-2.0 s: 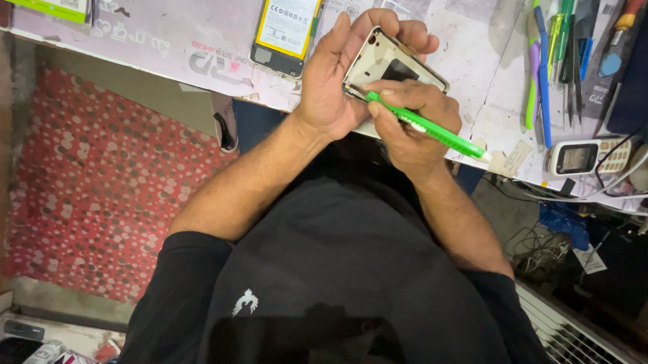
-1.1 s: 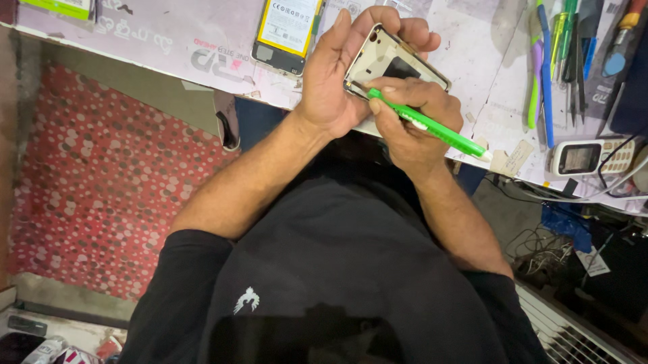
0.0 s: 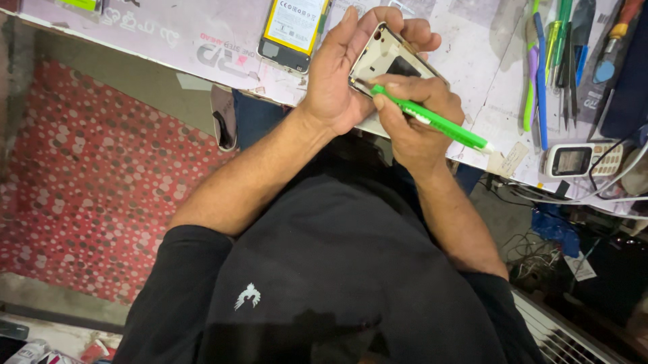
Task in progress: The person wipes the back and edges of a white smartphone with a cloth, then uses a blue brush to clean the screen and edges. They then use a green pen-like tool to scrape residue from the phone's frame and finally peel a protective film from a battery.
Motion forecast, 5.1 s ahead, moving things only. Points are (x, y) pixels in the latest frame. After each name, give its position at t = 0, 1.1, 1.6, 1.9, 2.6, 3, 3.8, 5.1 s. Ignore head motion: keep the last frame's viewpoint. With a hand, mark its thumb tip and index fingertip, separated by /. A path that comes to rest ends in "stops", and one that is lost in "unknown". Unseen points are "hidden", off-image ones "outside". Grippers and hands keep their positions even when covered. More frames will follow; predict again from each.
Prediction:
white phone back cover: (399, 68) (391, 74) stops
green pen-like cutter: (430, 118) (442, 98) (443, 100) (444, 100) (445, 95) (446, 96) (446, 93) (448, 101)
left hand: (346, 10)/(394, 38) (356, 11)/(400, 32) (355, 11)/(403, 33) (357, 11)/(403, 33) (359, 10)/(406, 29) (359, 9)/(409, 33) (360, 9)/(410, 32) (365, 9)/(411, 31)
right hand: (378, 95)/(394, 90) (393, 71)/(409, 64) (395, 73)/(410, 67) (398, 72)/(414, 68) (398, 68)/(413, 64) (399, 68)/(414, 66) (401, 68)/(413, 68) (400, 77)/(414, 75)

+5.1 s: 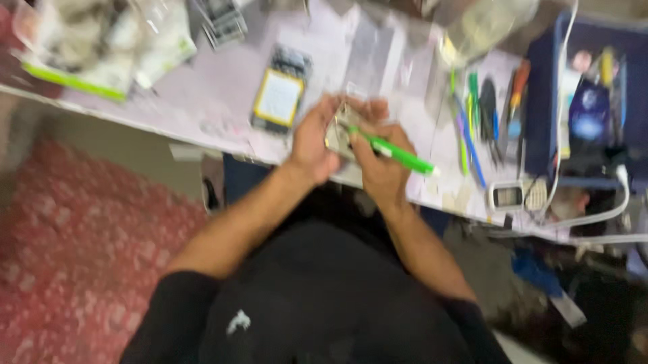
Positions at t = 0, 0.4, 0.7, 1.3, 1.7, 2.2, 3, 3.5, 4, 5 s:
white phone back cover: (347, 134) (354, 155) (352, 149) (352, 147) (353, 147) (355, 148) (352, 147) (350, 145) (369, 153) (343, 197)
green pen-like cutter: (393, 151) (400, 158) (399, 152) (395, 151) (395, 150) (400, 150) (396, 148) (396, 146) (433, 135) (433, 135)
left hand: (324, 94)/(357, 106) (320, 106)/(359, 118) (316, 101)/(356, 115) (318, 97)/(358, 112) (319, 97)/(359, 110) (319, 97)/(357, 110) (319, 97)/(358, 110) (319, 94)/(361, 107) (325, 94)/(368, 111) (316, 181)/(341, 144)
right hand: (356, 136)/(365, 134) (364, 134)/(376, 133) (362, 131)/(373, 129) (359, 129)/(370, 127) (360, 128)/(370, 125) (362, 128)/(372, 125) (360, 128)/(369, 124) (363, 130)/(374, 125) (447, 124)/(456, 111) (368, 192)/(357, 195)

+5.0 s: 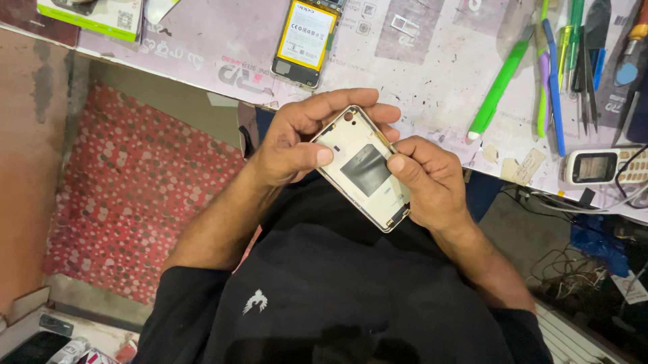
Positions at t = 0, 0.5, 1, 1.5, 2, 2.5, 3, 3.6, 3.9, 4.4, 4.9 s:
white phone back cover: (366, 168) (370, 156) (369, 141) (349, 118) (352, 102) (364, 101) (373, 107) (379, 114) (377, 100) (368, 74) (365, 72)
green and purple toothbrush: (544, 67) (544, 67) (544, 67) (544, 67) (544, 67) (560, 58) (430, 90) (464, 104) (441, 143) (423, 145) (558, 99)
left hand: (327, 153)/(368, 98) (346, 118)/(365, 79) (356, 101)/(362, 96) (345, 98)/(373, 60) (324, 47)/(386, 42) (340, 54)/(399, 48) (330, 44)/(404, 24) (361, 58)/(422, 38) (368, 56)/(412, 48) (346, 21)/(399, 49) (362, 44)/(384, 22)
right hand: (399, 160)/(386, 162) (398, 148)/(387, 150) (395, 137)/(394, 144) (400, 129)/(393, 132) (572, 79)/(582, 84) (558, 75)/(571, 79) (461, 126)/(454, 106) (489, 127)/(482, 114) (478, 147)/(470, 137) (429, 159)/(418, 153) (551, 117)/(572, 109)

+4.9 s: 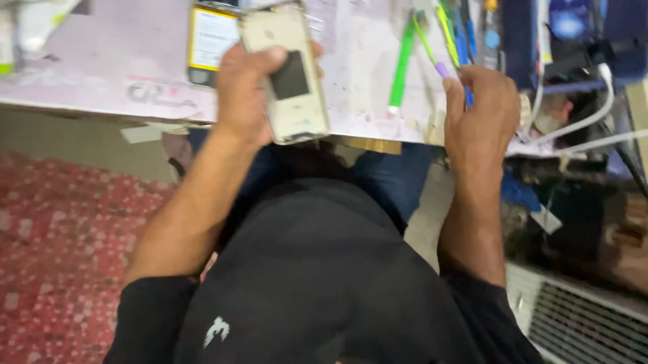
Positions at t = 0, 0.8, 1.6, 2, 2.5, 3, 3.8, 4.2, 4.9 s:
white phone back cover: (287, 74) (342, 32) (348, 39) (344, 40) (344, 38) (348, 40) (393, 24) (380, 40) (380, 40)
opened smartphone with yellow-edged battery: (215, 34) (215, 34) (231, 31) (228, 28) (230, 25) (235, 17) (233, 32) (259, 57) (285, 60)
left hand: (277, 49)/(292, 29) (244, 29)/outside (230, 24)/(208, 1) (237, 41)/(210, 15) (237, 23)/(212, 13) (248, 37)/(218, 4) (237, 26)/outside (257, 48)/(280, 25) (306, 70)/(303, 51)
right hand: (445, 87)/(456, 77) (352, 54)/(337, 8) (388, 33)/(334, 33) (387, 34)/(332, 35) (387, 32)/(331, 33) (389, 33)/(332, 32) (403, 32)/outside (335, 75)/(318, 80) (304, 89)/(318, 95)

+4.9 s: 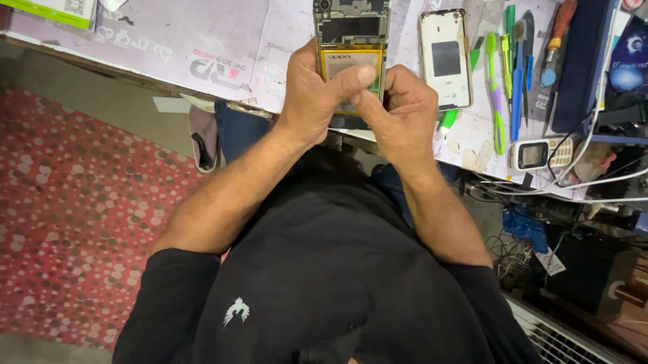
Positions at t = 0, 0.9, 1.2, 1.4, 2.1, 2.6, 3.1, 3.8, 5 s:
left hand: (366, 72)/(365, 53) (366, 67)/(347, 29) (363, 70)/(348, 29) (360, 71)/(348, 24) (359, 72)/(345, 18) (356, 79)/(347, 33) (345, 65)/(331, 14) (330, 58)/(336, 14) (332, 55)/(333, 9)
right hand: (357, 90)/(368, 98) (370, 95)/(370, 100) (364, 100)/(368, 100) (363, 101)/(368, 99) (375, 93)/(374, 99) (377, 69)/(382, 100) (352, 95)/(364, 84) (346, 96)/(356, 77) (367, 88)/(377, 72)

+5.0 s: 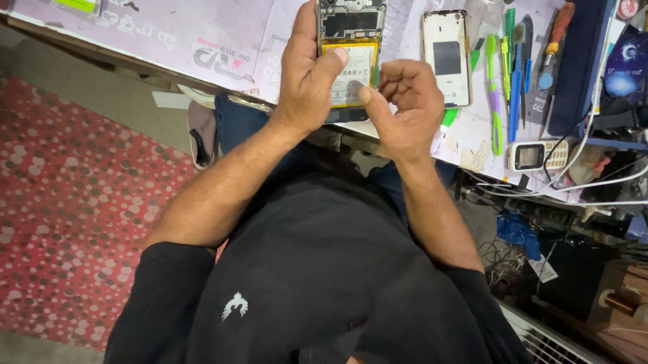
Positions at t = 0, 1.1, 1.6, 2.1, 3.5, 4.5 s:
opened smartphone with yellow-edged battery: (349, 56) (354, 66) (351, 55) (340, 39) (336, 36) (334, 36)
left hand: (338, 52)/(341, 8) (342, 69)/(354, 31) (349, 63)/(355, 22) (341, 50)/(340, 8) (340, 46)/(334, 7) (338, 45)/(330, 4)
right hand: (371, 86)/(381, 71) (389, 82)/(392, 85) (381, 72)/(384, 69) (352, 89)/(373, 49) (346, 81)/(350, 52) (351, 74)/(369, 41)

